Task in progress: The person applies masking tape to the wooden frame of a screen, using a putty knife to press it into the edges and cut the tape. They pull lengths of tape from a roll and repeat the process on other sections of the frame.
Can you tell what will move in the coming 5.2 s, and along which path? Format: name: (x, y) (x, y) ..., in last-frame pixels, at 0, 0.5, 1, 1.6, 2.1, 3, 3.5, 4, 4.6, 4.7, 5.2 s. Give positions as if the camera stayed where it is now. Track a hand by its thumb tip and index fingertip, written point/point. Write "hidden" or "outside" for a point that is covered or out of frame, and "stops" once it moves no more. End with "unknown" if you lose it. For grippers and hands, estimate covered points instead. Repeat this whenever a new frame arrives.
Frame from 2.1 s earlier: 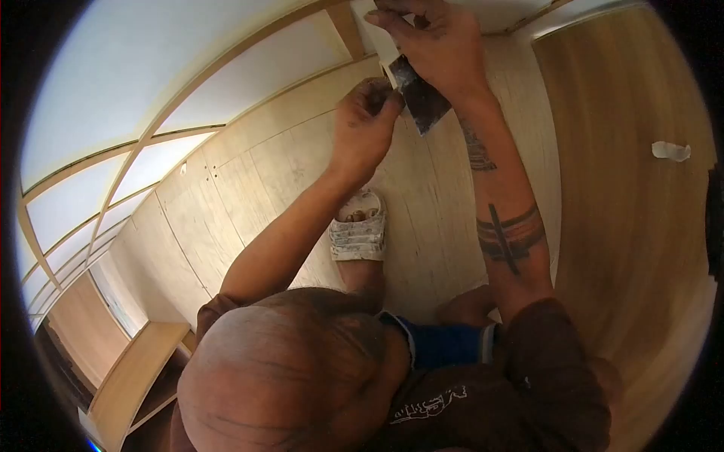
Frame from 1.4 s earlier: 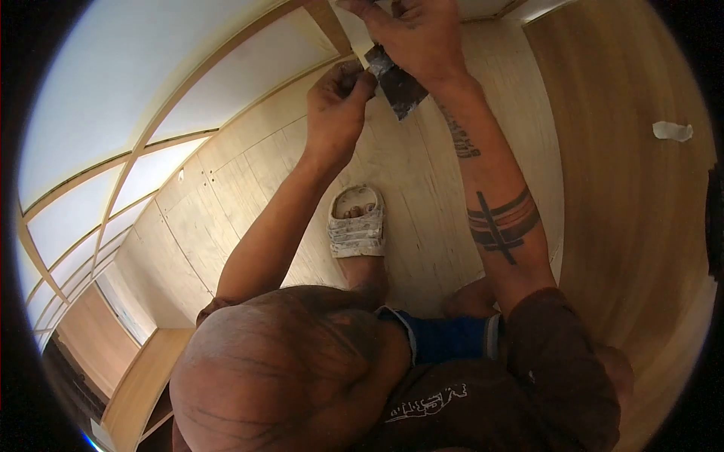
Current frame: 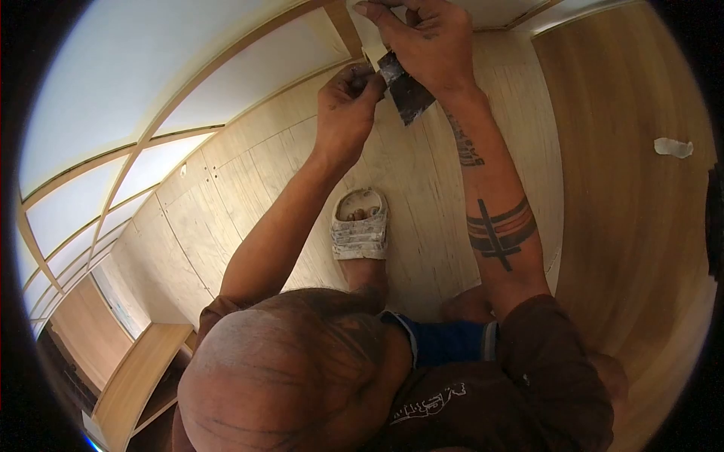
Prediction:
masking tape roll: (376, 61) (375, 60) (374, 58) (370, 57) (373, 56) (380, 77) (378, 68) (381, 77) (382, 85) (378, 82) (378, 81)
left hand: (380, 74)/(384, 71) (381, 72)/(384, 68) (382, 72)/(386, 66) (378, 69)/(383, 64) (380, 67)/(382, 65) (376, 53)/(378, 53) (368, 35)/(363, 42) (373, 48)/(367, 56) (377, 50)/(374, 55) (370, 49)/(368, 57) (372, 47)/(370, 50)
right hand: (369, 4)/outside (370, 7)/outside (373, 7)/outside (369, 6)/outside outside/(391, 7) (370, 2)/(394, 13) (374, 11)/(395, 17) (369, 26)/(393, 24) (373, 37)/(392, 35) (369, 33)/(391, 30) (366, 32)/(393, 35)

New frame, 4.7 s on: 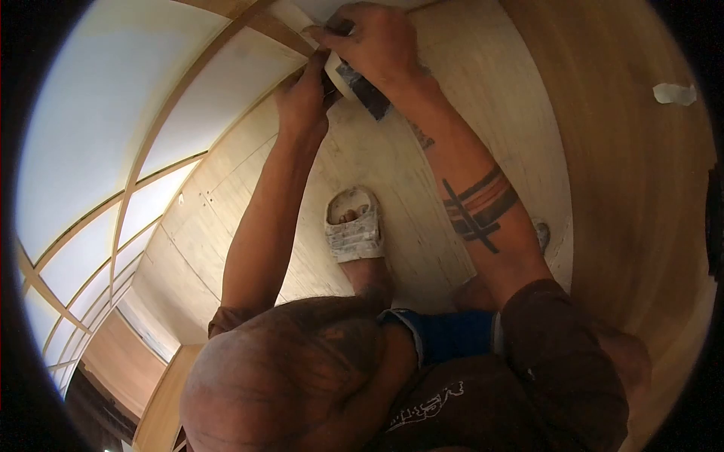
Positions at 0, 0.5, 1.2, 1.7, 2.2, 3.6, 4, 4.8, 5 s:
masking tape roll: (337, 80) (337, 79) (336, 77) (338, 72) (332, 72) (372, 115) (365, 106) (357, 99) (356, 97)
dark metal putty knife: (363, 87) (361, 85) (357, 84) (359, 73) (347, 66) (370, 81) (379, 89) (375, 87) (374, 87)
left hand: (319, 49)/(322, 57) (320, 47)/(323, 50) (316, 45)/(324, 54) (314, 41)/(322, 50) (312, 45)/(318, 46) (348, 89)/(361, 96) (348, 94)/(359, 95) (335, 75)/(350, 75) (333, 73)/(348, 73)
right hand: (309, 35)/(335, 25) (306, 34)/(338, 29) (304, 35)/(337, 29) (299, 28)/(328, 17) (294, 14)/(323, 10) (310, 40)/(344, 32) (322, 47)/(346, 29) (326, 47)/(352, 36) (323, 47)/(350, 35)

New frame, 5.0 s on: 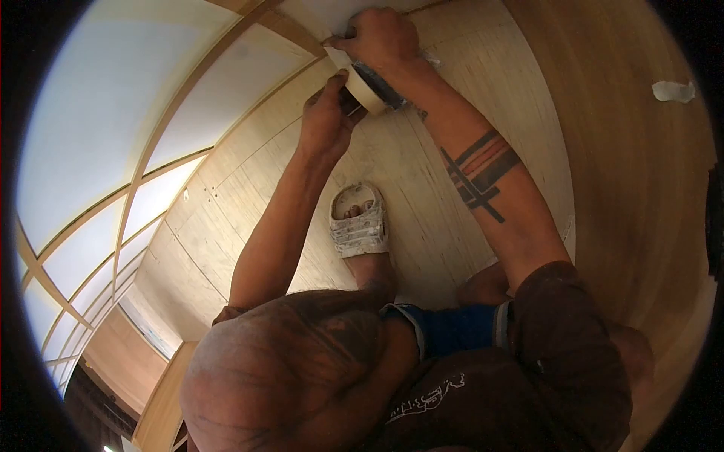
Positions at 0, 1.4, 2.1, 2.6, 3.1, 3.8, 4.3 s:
masking tape roll: (362, 94) (367, 94) (375, 105) (378, 105) (369, 97) stops
left hand: (339, 70)/(354, 70) (378, 91)/(374, 88) (361, 82)/(372, 89) (370, 91)/(378, 97) (380, 101)/(378, 98) (377, 101)/(379, 99) (379, 105)/(380, 105)

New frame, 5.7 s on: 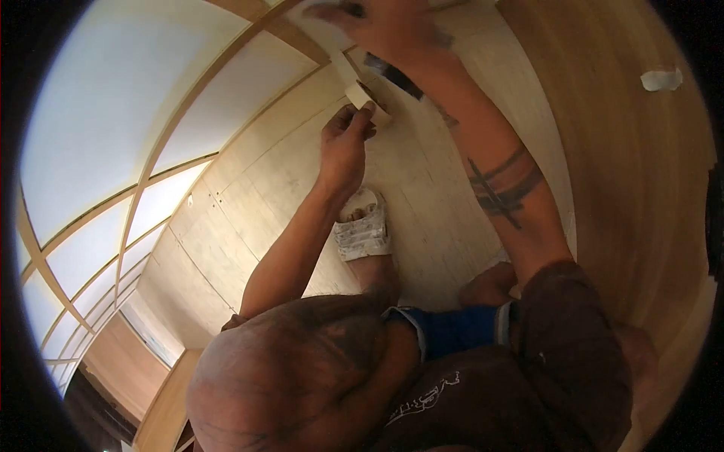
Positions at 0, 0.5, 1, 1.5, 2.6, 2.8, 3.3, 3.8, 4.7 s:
masking tape roll: (368, 104) (360, 101) (350, 103) (353, 94) (354, 92) (354, 94) (357, 95) (357, 95) (352, 98)
dark metal putty knife: (390, 73) (416, 115) (401, 122) (356, 26) (339, 44) (336, 45) (342, 51) stops
left hand: (370, 102)/(373, 104) (385, 104)/(383, 103) (375, 104)/(370, 98) (367, 95)/(375, 90) (371, 94)/(376, 92) (371, 97)/(377, 96) stops
right hand: (312, 13)/(355, 11) (426, 31)/(409, 64) (397, 106)/(401, 92) (378, 17)/(364, 6) (362, 49)/(357, 35) (358, 52)/(350, 36) (363, 52)/(356, 48) (372, 70)/(349, 60) (372, 61)/(340, 50)

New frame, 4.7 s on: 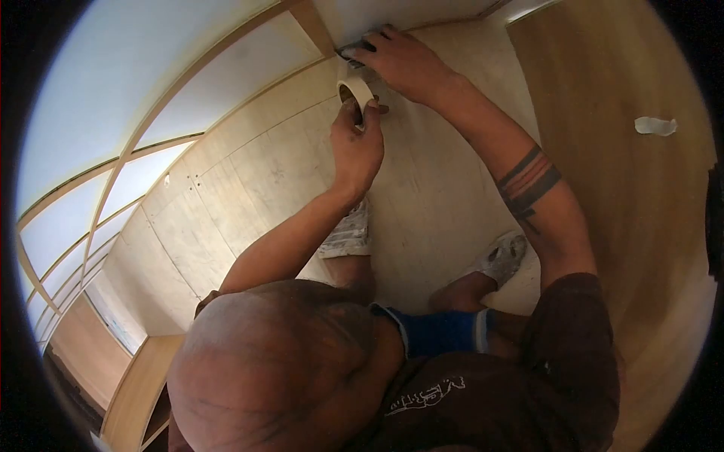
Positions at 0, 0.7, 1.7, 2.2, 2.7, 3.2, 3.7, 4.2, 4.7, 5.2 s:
masking tape roll: (356, 96) (358, 91) (392, 144) (375, 101) (384, 102) (385, 112) (367, 116) (327, 127) (293, 124) (314, 82)
dark metal putty knife: (353, 51) (353, 50) (480, 59) (468, 154) (449, 158) (444, 146) (463, 141) (470, 130) (482, 117) (480, 82)
left hand: (374, 100)/(375, 101) (375, 93)/(378, 96) (374, 187)/(392, 172) (363, 133)/(378, 125) (366, 134)/(384, 124) (367, 143)/(385, 133) (376, 149)/(378, 136) (364, 133)/(341, 134) (325, 131)/(307, 129) (346, 99)/(336, 86)
right hand: (381, 62)/(352, 46) (381, 68)/(352, 48) (493, 61)/(495, 46) (463, 87)/(446, 93) (424, 95)/(428, 71) (428, 83)/(431, 75) (448, 84)/(452, 80) (465, 71)/(467, 68) (487, 59)/(490, 57) (474, 32)/(480, 29)

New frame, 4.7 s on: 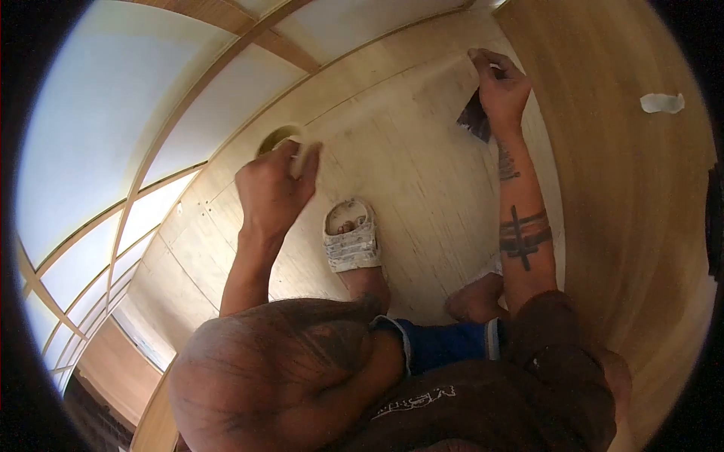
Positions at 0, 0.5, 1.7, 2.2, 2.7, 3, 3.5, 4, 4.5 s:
masking tape roll: (283, 149) (298, 104) (307, 95) (309, 95) (312, 106) (308, 94) stops
dark metal putty knife: (477, 113) (473, 75) (462, 62) (458, 61) (461, 63) (458, 63) stops
left hand: (315, 152)/(297, 152) (331, 116)/(320, 104) (342, 93)/(326, 97) (342, 83)/(325, 90) (348, 100)/(330, 109) (343, 86)/(326, 98) stops
right hand: (473, 51)/(477, 48) (457, 24)/(464, 19) (454, 10)/(464, 9) (455, 10)/(466, 10) stops

